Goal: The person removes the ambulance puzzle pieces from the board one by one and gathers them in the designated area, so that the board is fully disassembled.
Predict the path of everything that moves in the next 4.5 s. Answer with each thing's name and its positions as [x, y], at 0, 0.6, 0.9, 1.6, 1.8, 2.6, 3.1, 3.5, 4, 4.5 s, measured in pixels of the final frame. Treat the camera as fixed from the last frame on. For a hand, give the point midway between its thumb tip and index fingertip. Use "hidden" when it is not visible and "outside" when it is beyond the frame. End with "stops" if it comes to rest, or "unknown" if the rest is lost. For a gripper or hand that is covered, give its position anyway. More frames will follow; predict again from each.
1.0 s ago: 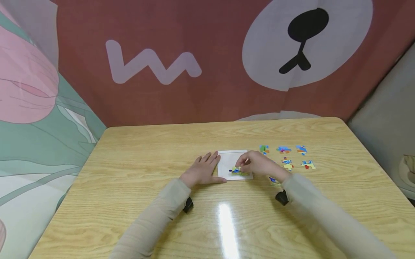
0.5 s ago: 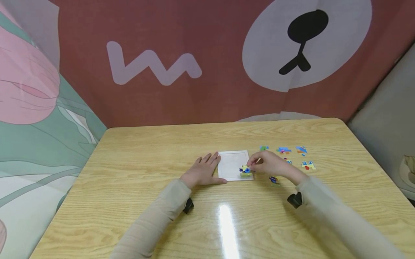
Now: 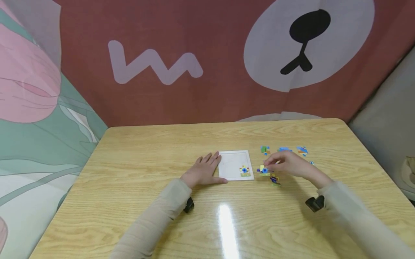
puzzle piece with blue wheel and two side tabs: [264, 171] [278, 170] [284, 171] [292, 177] [294, 178] stops
right hand: [267, 169] [282, 166] [288, 168] [299, 174] [299, 175] [300, 177] [300, 174] [287, 161] [262, 160] [249, 167]

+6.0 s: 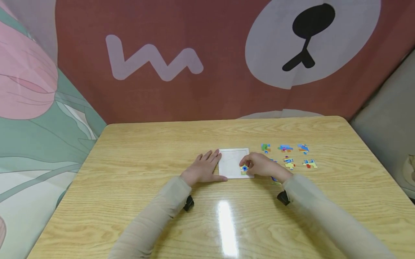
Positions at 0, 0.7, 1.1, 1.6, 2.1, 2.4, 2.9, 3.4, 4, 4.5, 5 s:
corner puzzle piece with blue wheel: [244, 169] [245, 169] [245, 169] [249, 167] [268, 162] [281, 161] [300, 166] [311, 173] [319, 177] [321, 180] [322, 181]
right hand: [245, 171] [246, 168] [246, 167] [251, 162] [270, 157] [284, 156] [301, 160] [311, 168] [322, 171] [322, 174] [323, 175]

